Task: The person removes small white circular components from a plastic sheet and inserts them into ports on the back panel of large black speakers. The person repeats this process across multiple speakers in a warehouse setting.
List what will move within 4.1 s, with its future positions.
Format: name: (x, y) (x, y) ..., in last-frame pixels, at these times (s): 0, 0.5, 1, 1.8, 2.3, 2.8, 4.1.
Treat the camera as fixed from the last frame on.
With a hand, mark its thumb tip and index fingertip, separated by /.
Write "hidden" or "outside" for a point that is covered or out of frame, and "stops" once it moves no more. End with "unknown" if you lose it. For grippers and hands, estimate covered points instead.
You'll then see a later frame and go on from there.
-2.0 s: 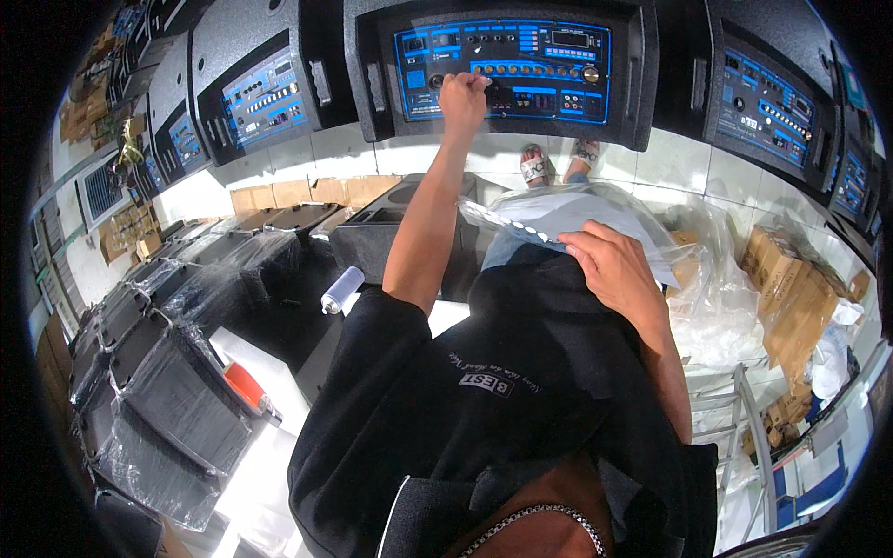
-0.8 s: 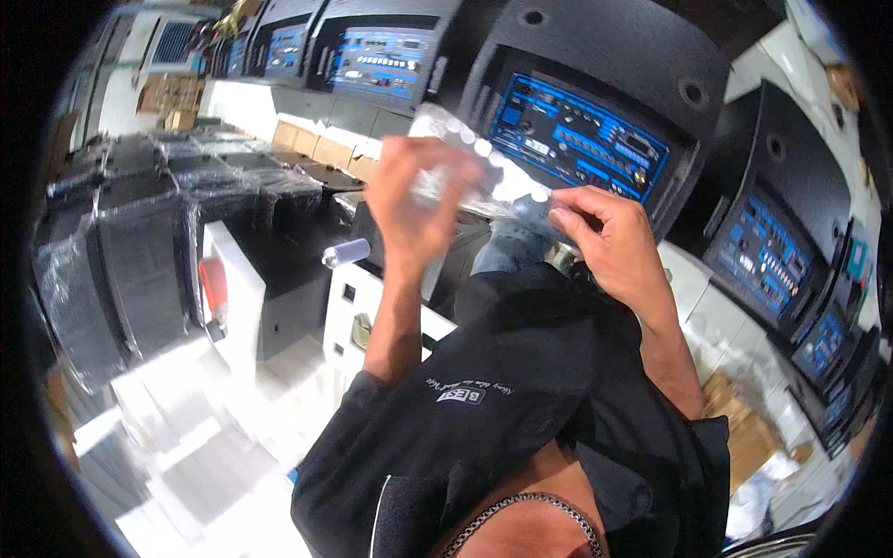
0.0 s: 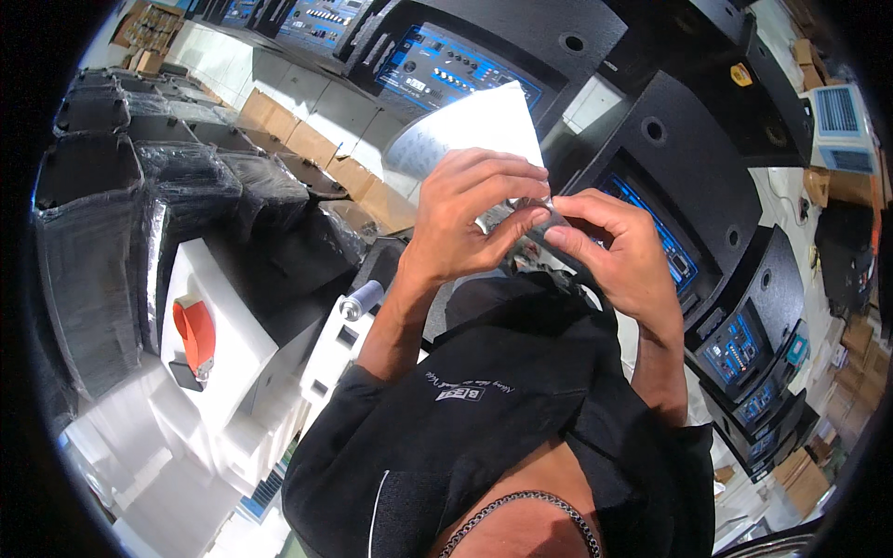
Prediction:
clear plastic sheet of white round stickers: (474, 142) (432, 116) (460, 111) (483, 114) (505, 127) (488, 130) (422, 181)
small white round sticker: hidden hidden hidden (544, 171) (551, 185) (554, 190) (444, 91)
left hand: (541, 215)/(540, 193) (504, 186)/(500, 170) (517, 181)/(514, 167) (537, 184)/(532, 169) (542, 198)/(540, 188) (540, 202)/(541, 186) (442, 92)/(440, 93)
right hand: (552, 234)/(548, 210) (526, 199)/(519, 174) (544, 192)/(533, 168) (565, 192)/(553, 171) (570, 208)/(560, 184) (571, 215)/(562, 189) (441, 206)/(434, 202)

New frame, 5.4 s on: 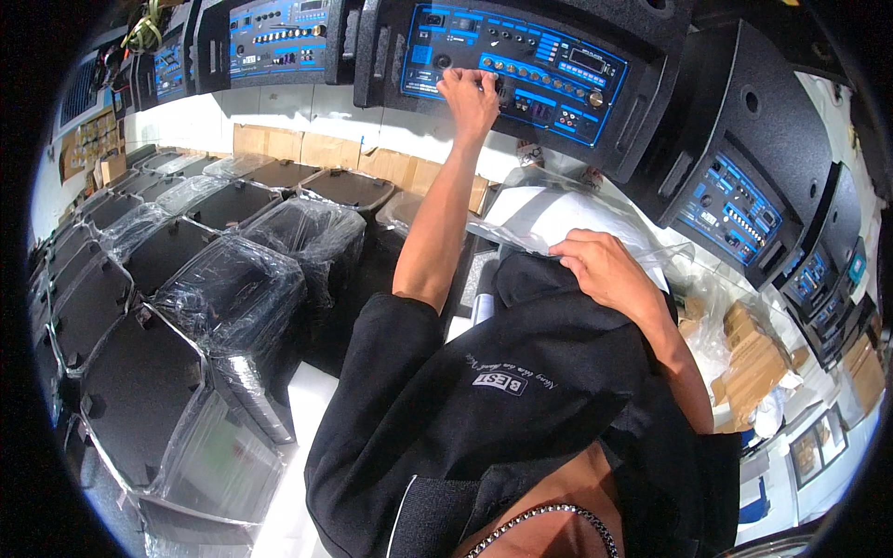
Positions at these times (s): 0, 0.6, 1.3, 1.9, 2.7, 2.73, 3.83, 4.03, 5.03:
clear plastic sheet of white round stickers: (527, 232) (539, 230) (491, 196) (274, 195) (170, 243) (168, 244) (126, 200) (120, 186) (129, 98)
small white round sticker: (498, 81) (495, 79) (524, 71) hidden hidden hidden hidden hidden hidden
left hand: (490, 78)/(483, 79) (489, 76)/(476, 76) (361, 79)/(368, 75) (244, 166)/(238, 163) (188, 222)/(174, 222) (186, 223)/(172, 223) (132, 158)/(131, 155) (130, 145)/(129, 145) (147, 113)/(141, 110)
right hand: (566, 261)/(556, 255) (568, 260)/(557, 255) (563, 209)/(547, 192) (315, 180)/(309, 157) (195, 215)/(195, 208) (192, 216)/(192, 209) (139, 154)/(134, 152) (135, 143)/(130, 140) (152, 113)/(151, 102)

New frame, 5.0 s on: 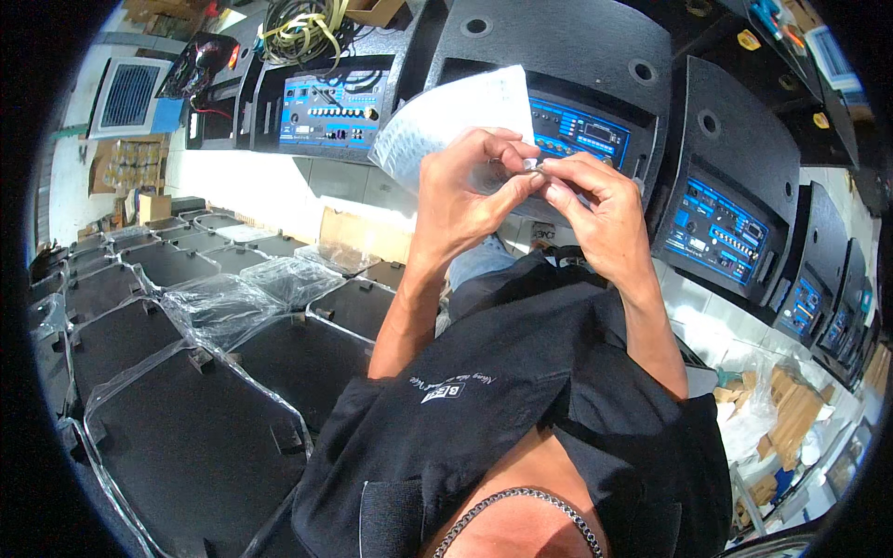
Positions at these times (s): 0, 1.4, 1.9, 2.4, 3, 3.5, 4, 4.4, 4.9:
clear plastic sheet of white round stickers: (460, 123) (498, 141) (508, 151) (515, 153) (506, 132) (482, 158) (522, 263) (535, 259) (536, 260)
small white round sticker: (532, 165) (548, 180) (549, 184) (550, 184) (552, 180) (517, 186) (525, 155) (516, 151) (515, 153)
left hand: (537, 182)/(519, 167) (556, 196)/(546, 188) (554, 205)/(543, 193) (561, 205)/(548, 194) (560, 192)/(558, 185) (525, 195)/(520, 192) (527, 151)/(520, 154) (522, 147)/(517, 151) (519, 150)/(513, 154)
right hand: (549, 189)/(542, 168) (573, 206)/(566, 187) (574, 213)/(564, 196) (577, 210)/(569, 193) (581, 204)/(576, 186) (559, 219)/(545, 204) (520, 297)/(502, 295) stops

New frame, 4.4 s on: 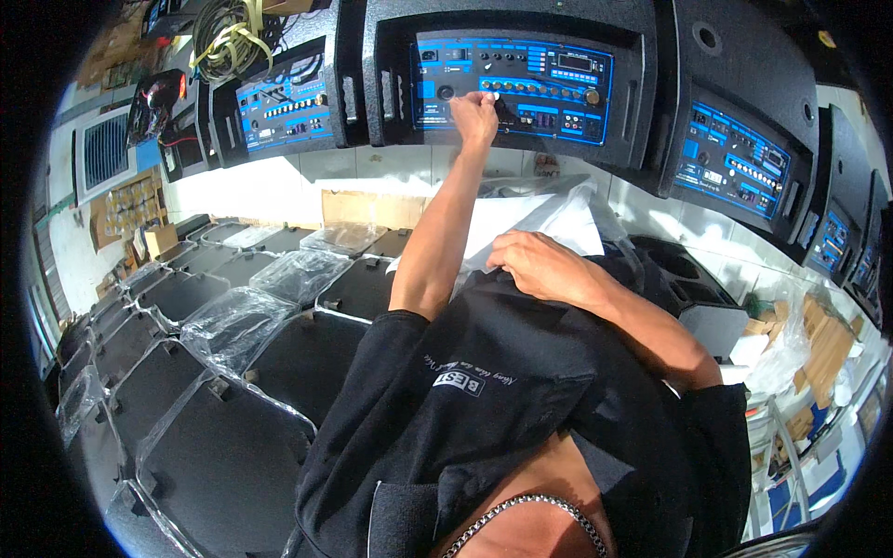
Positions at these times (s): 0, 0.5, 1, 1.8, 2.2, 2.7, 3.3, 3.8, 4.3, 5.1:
clear plastic sheet of white round stickers: (519, 223) (520, 224) (522, 221) (523, 215) (482, 222) (368, 204) (263, 205) (179, 191) (176, 195) (162, 198)
left hand: (492, 94)/(488, 98) (490, 97)/(486, 102) (493, 99)/(488, 105) (486, 97)/(471, 98) (469, 91)/(464, 100) (350, 211)/(330, 188) (244, 203)/(228, 197) (215, 195)/(196, 188) (208, 191)/(194, 190) (172, 194)/(166, 197)
right hand: (508, 269)/(493, 268) (506, 269)/(493, 268) (519, 267)/(494, 265) (511, 261)/(496, 259) (502, 245)/(489, 239) (389, 183)/(389, 174) (280, 191)/(282, 180) (221, 201)/(218, 191) (213, 185)/(212, 183) (178, 192)/(178, 187)

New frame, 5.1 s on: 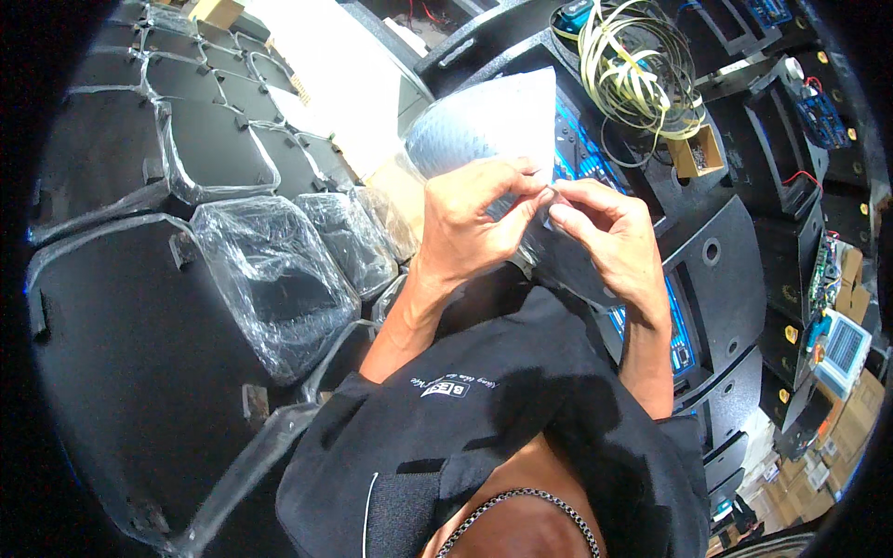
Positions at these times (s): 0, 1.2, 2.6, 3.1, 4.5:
clear plastic sheet of white round stickers: (488, 133) (472, 86) (467, 65) (528, 243) (491, 253)
small white round sticker: (550, 187) (510, 157) (510, 144) (527, 122) (538, 160)
left hand: (541, 195)/(533, 184) (502, 166)/(496, 146) (503, 153)/(493, 139) (520, 125)/(519, 120) (534, 156)/(527, 158)
right hand: (555, 215)/(546, 191) (515, 184)/(512, 164) (511, 170)/(512, 156) (464, 235)/(446, 217) (434, 270)/(425, 264)

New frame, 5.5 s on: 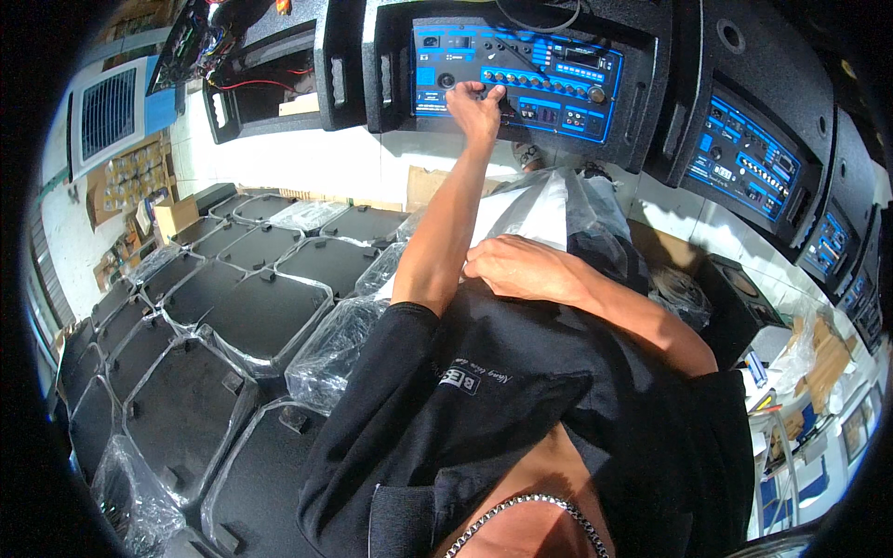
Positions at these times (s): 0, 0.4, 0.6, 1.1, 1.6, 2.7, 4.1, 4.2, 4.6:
clear plastic sheet of white round stickers: (527, 218) (514, 228) (512, 231) (460, 189) (353, 212) (238, 182) (252, 201) (250, 203) (257, 208)
left hand: (497, 90)/(479, 90) (489, 90)/(477, 93) (473, 90)/(466, 95) (468, 214)/(437, 177) (332, 196)/(317, 186) (235, 174)/(225, 158) (257, 184)/(246, 171) (258, 183)/(247, 171) (262, 180)/(253, 171)
right hand: (487, 276)/(480, 277) (503, 276)/(493, 276) (514, 256)/(496, 251) (506, 177)/(489, 159) (382, 177)/(362, 161) (259, 163)/(248, 147) (286, 174)/(276, 156) stops

